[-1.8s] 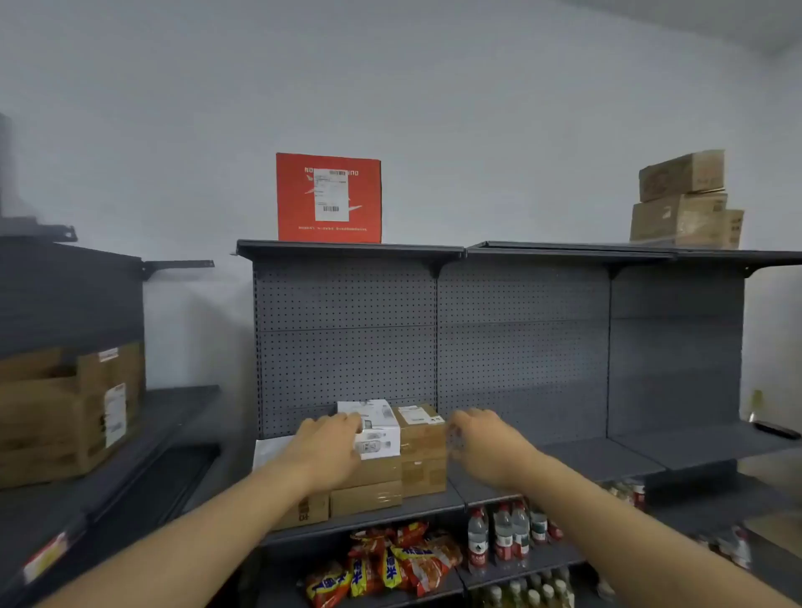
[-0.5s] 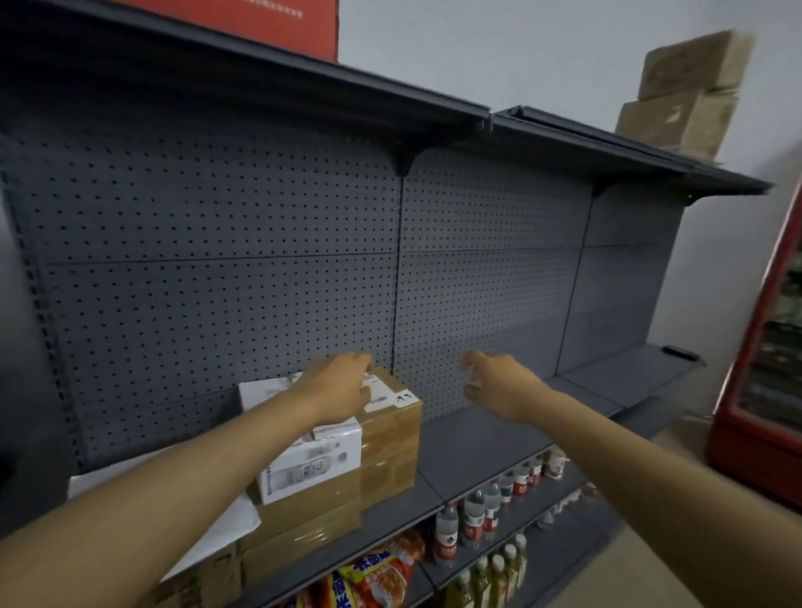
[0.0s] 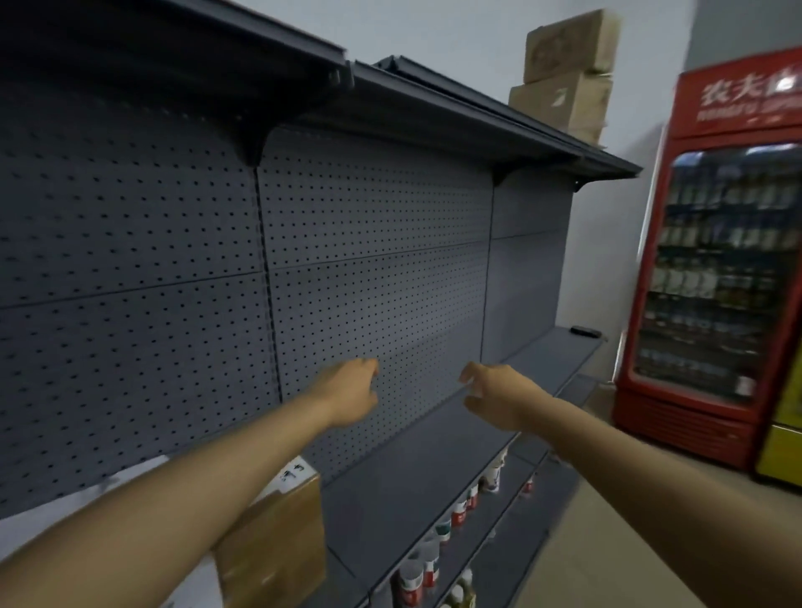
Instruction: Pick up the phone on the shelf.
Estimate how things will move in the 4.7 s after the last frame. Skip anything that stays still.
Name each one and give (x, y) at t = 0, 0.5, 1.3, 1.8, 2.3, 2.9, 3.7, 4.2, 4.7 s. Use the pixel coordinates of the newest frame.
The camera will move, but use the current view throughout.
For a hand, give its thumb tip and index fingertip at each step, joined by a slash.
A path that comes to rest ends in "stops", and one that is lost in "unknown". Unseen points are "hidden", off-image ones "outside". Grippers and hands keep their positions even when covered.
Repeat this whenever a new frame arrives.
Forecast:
left hand: (377, 385)/(377, 373) (485, 346)/(485, 339) (568, 315)/(571, 311) (619, 294)/(620, 290) (607, 292)/(607, 289) (613, 291)/(615, 288) (639, 293)/(635, 291) (635, 293)/(631, 290) (612, 297)/(609, 295)
right hand: (465, 394)/(463, 373) (547, 359)/(548, 344) (614, 323)/(619, 314) (663, 302)/(667, 294) (649, 302)/(649, 295) (648, 295)/(650, 290) (667, 295)/(667, 292) (652, 295)/(651, 293) (627, 300)/(622, 299)

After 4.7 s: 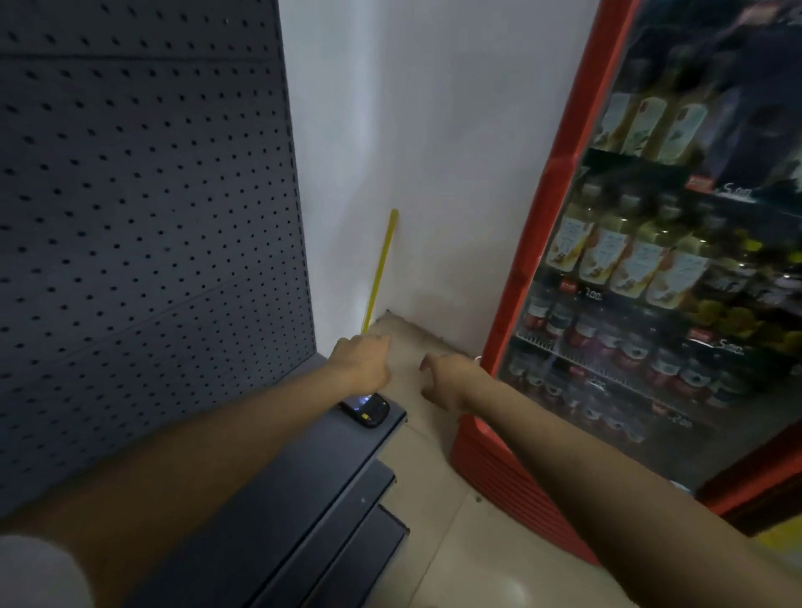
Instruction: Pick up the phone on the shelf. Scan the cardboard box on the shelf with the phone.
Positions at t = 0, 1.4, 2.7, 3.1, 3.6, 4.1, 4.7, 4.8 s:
black handheld phone: (363, 406) (351, 397) (133, 529) outside hidden hidden hidden hidden
left hand: (383, 366)/(384, 347) (297, 438)/(280, 425) outside unknown
right hand: (426, 384)/(425, 362) (348, 418)/(365, 390) outside/(107, 544) unknown

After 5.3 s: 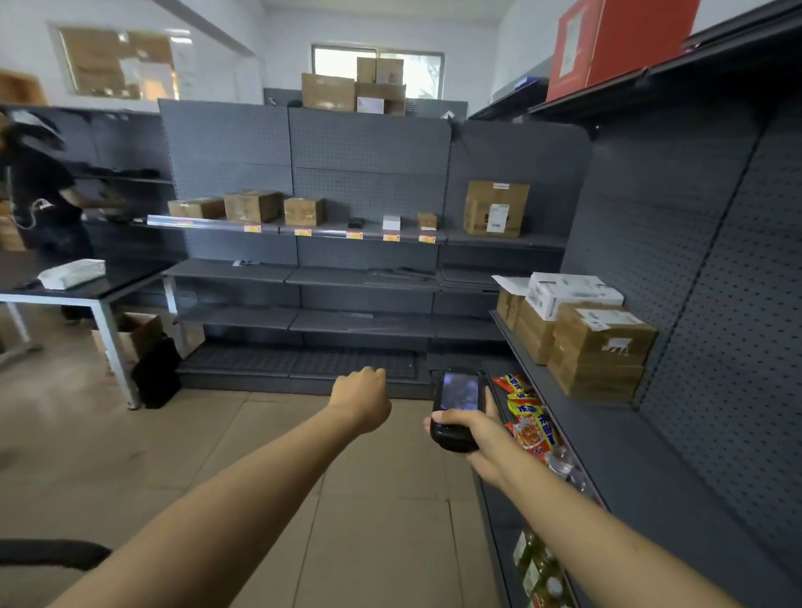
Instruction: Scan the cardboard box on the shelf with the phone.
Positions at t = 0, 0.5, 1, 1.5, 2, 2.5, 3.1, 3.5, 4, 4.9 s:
black handheld phone: (457, 407) (460, 348) (447, 313) (417, 283) (427, 277) (460, 265) (498, 263) (526, 275) (563, 295) (577, 307)
left hand: (377, 390)/(378, 381) (405, 346)/(405, 339) (399, 317)/(399, 313) (383, 287)/(383, 283) (397, 279)/(398, 276) (439, 263)/(441, 260) (484, 261)/(489, 260) (521, 274)/(531, 272) (553, 286)/(559, 289) (566, 306)/(575, 310)
right hand: (428, 423)/(454, 384) (442, 356)/(456, 335) (434, 318)/(445, 302) (405, 289)/(414, 277) (415, 281)/(423, 274) (447, 263)/(465, 263) (484, 259)/(505, 262) (513, 276)/(520, 277) (549, 293)/(566, 295) (561, 303)/(579, 308)

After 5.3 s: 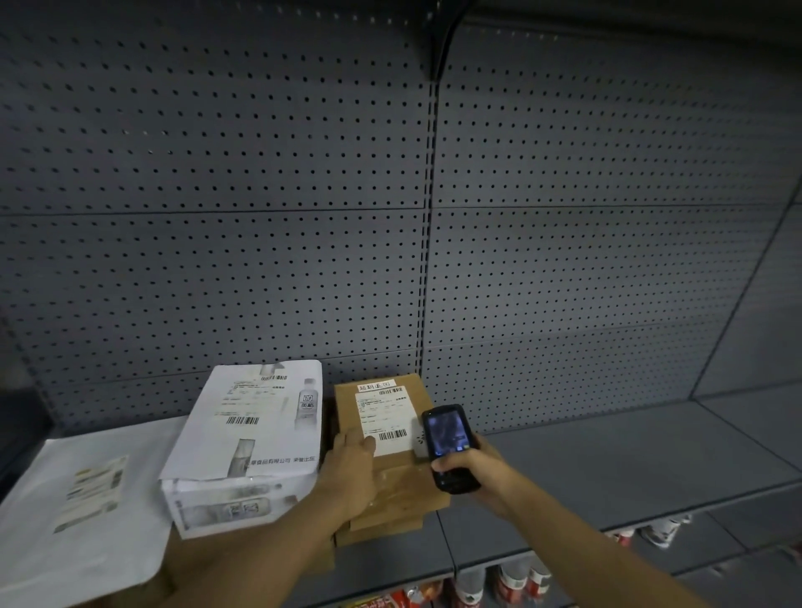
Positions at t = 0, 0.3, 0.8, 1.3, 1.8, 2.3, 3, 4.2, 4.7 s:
black handheld phone: (451, 448) (451, 456) (448, 458) (465, 481) (520, 536) outside outside (584, 497) (572, 473)
brown cardboard box with shipping label and two small stickers: (390, 439) (389, 437) (387, 436) (395, 440) (424, 420) (457, 451) (468, 459) (474, 421) (494, 432)
left hand: (385, 467)/(375, 438) (388, 489)/(356, 422) (397, 491)/(355, 411) (406, 505)/(356, 424) (407, 508)/(388, 430) (463, 543)/(420, 473) (464, 569)/(436, 482) (513, 503)/(442, 422) (518, 484)/(465, 417)
right hand: (429, 477)/(435, 442) (434, 488)/(438, 434) (427, 489)/(440, 431) (444, 520)/(458, 446) (517, 592)/(484, 493) outside/(525, 576) outside/(576, 603) (566, 536)/(567, 450) (550, 499)/(561, 440)

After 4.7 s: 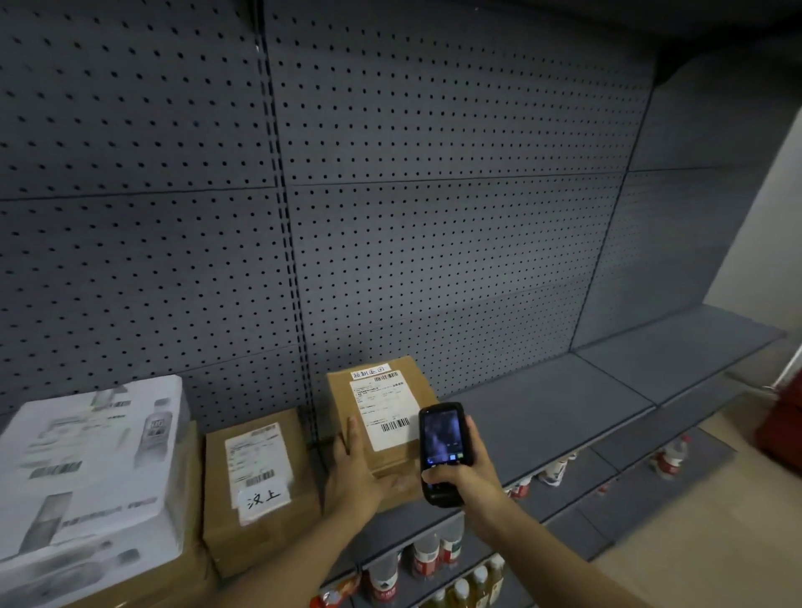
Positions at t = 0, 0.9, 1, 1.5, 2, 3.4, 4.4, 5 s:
black handheld phone: (446, 453) (460, 421) (457, 421) (447, 421) (380, 417) (324, 472) (389, 521) outside
brown cardboard box with shipping label and two small stickers: (383, 420) (413, 405) (412, 407) (411, 410) (427, 430) stops
brown cardboard box with long white label: (259, 489) (259, 489) (259, 489) (259, 489) (259, 489) (279, 483) (303, 456) (324, 471)
left hand: (404, 471)/(347, 412) (429, 446)/(385, 400) (429, 449)/(382, 404) (429, 448)/(380, 412) (376, 468)/(327, 413) (281, 525)/(229, 462) (339, 542)/(249, 476) (315, 581)/(260, 491)
right hand: (424, 485)/(437, 420) (448, 442)/(452, 400) (446, 443)/(449, 401) (436, 442)/(442, 397) (367, 446)/(369, 422) (296, 506)/(326, 457) (366, 580)/(373, 475) outside/(360, 583)

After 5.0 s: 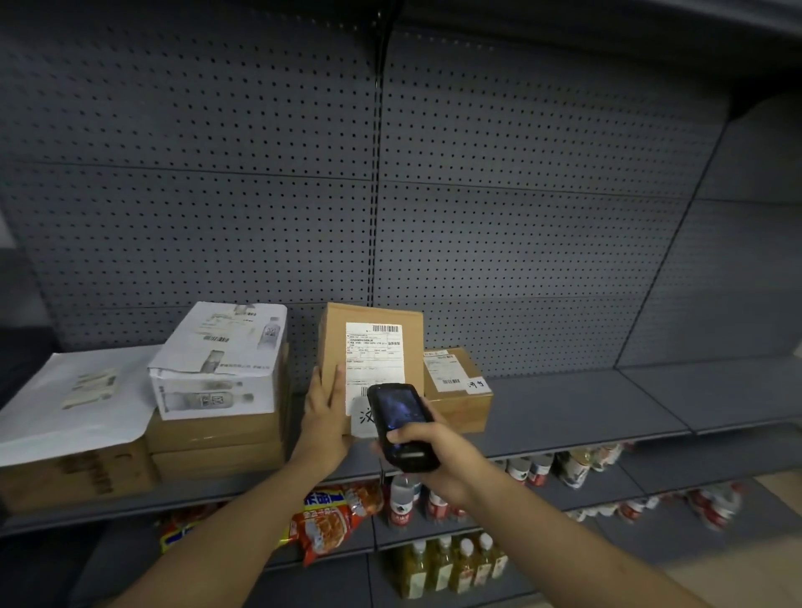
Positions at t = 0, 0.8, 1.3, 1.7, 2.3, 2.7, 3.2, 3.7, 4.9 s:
black handheld phone: (403, 426) (391, 432) (395, 430) (393, 424) (383, 416) (385, 409) (413, 390) (466, 340) (475, 338)
brown cardboard box with long white label: (371, 370) (363, 367) (363, 367) (364, 365) (363, 358) (361, 359) (393, 351) (443, 319) (454, 330)
left hand: (354, 430)/(332, 360) (354, 431)/(324, 362) (354, 431)/(328, 360) (360, 427)/(333, 358) (363, 416)/(336, 354) (365, 413)/(338, 352) (393, 395)/(369, 340) (445, 355)/(418, 313) (452, 363)/(427, 326)
right hand: (385, 448)/(382, 405) (374, 453)/(373, 415) (379, 448)/(376, 413) (375, 443)/(376, 407) (366, 435)/(369, 400) (365, 429)/(374, 391) (393, 412)/(410, 371) (453, 355)/(455, 327) (464, 350)/(465, 328)

